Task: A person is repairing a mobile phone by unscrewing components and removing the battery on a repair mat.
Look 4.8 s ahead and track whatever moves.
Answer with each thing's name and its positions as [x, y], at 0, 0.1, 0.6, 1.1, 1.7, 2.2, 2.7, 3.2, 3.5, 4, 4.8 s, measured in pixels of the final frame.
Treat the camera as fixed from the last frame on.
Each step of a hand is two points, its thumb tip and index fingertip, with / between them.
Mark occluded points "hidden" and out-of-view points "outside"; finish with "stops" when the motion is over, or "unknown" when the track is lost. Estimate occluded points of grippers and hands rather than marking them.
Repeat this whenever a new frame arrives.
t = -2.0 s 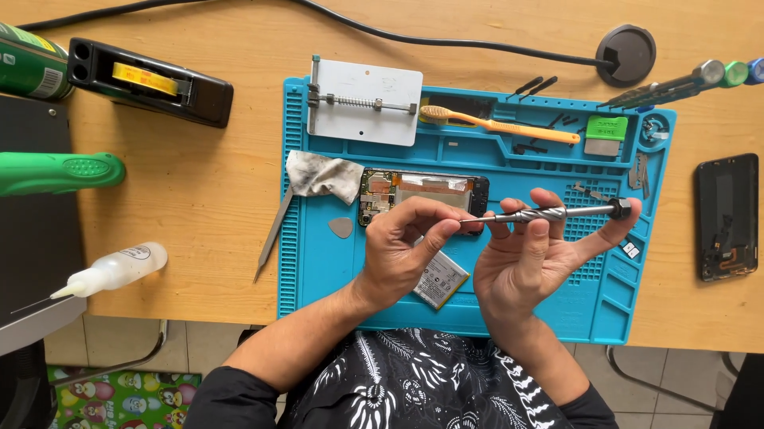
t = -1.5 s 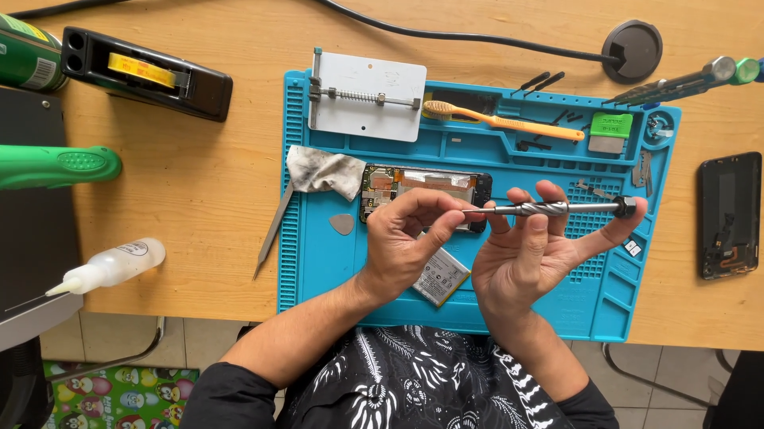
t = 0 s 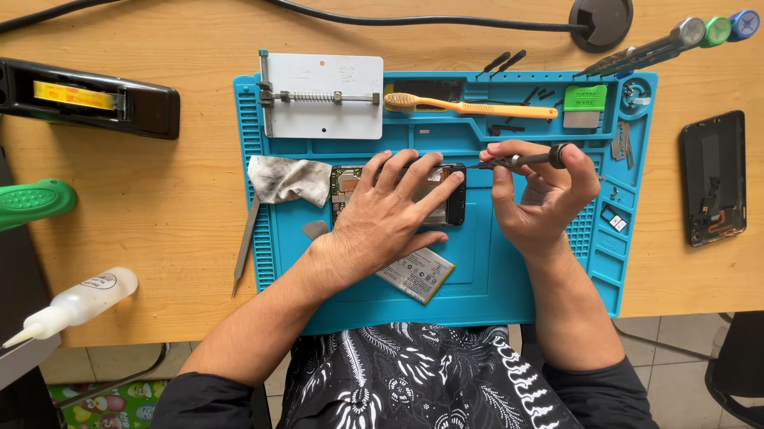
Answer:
silver precision screwdriver with black cap: [516, 161] [517, 161] [504, 170] [490, 153] [500, 169] [477, 181] [484, 171] [486, 169] [487, 166] [494, 160] [494, 159]
right hand: [502, 166]/[562, 154] [501, 168]/[559, 155] [480, 176]/[531, 168] [486, 160]/[514, 132] [483, 180]/[526, 164] [461, 193]/[489, 185] [478, 175]/[499, 168] [478, 173]/[502, 165] [477, 172]/[506, 159] [476, 171]/[518, 152] [485, 170]/[520, 147]

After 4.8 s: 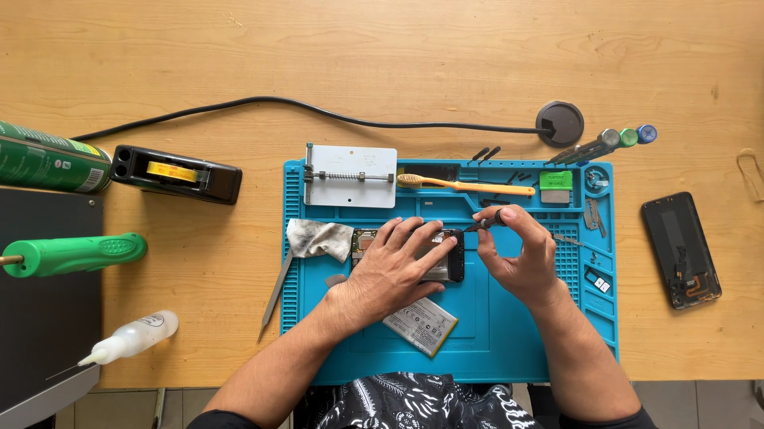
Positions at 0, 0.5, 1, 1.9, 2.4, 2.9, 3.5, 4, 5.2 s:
right hand: [479, 233]/[502, 213] [478, 232]/[505, 214] [477, 233]/[505, 213] [475, 232]/[505, 214] [474, 233]/[507, 214] [477, 231]/[507, 212] [485, 236]/[510, 202] [485, 236]/[510, 202] [484, 229]/[509, 196]

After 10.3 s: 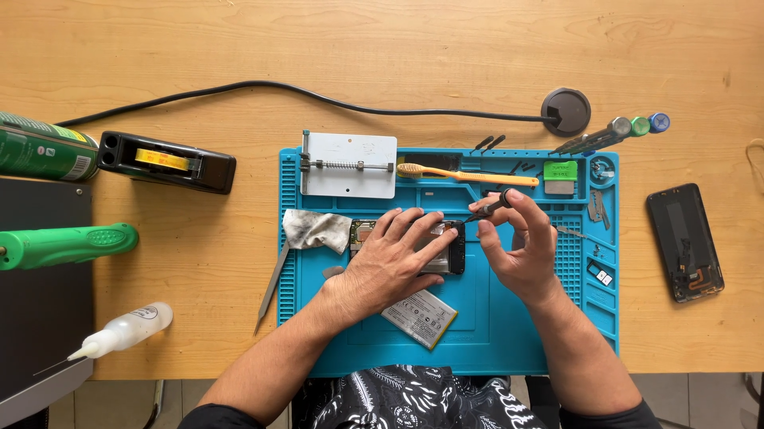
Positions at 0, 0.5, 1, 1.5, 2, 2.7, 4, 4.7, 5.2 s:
right hand: [482, 225]/[512, 187] [485, 224]/[513, 186] [485, 222]/[504, 197] [481, 221]/[503, 203] [476, 222]/[501, 197] [480, 223]/[502, 200] [480, 219]/[513, 195] [480, 220]/[515, 195] [485, 216]/[518, 186]

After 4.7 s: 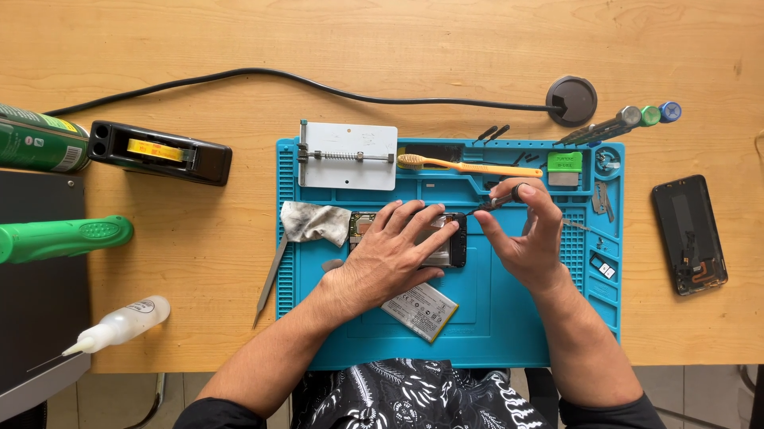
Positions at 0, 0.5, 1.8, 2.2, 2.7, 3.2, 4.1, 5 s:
right hand: [483, 212]/[520, 187] [488, 208]/[523, 178] [477, 214]/[512, 189] [478, 211]/[517, 185] [483, 209]/[525, 179] [481, 210]/[519, 179] [473, 213]/[505, 186] [476, 215]/[516, 181]

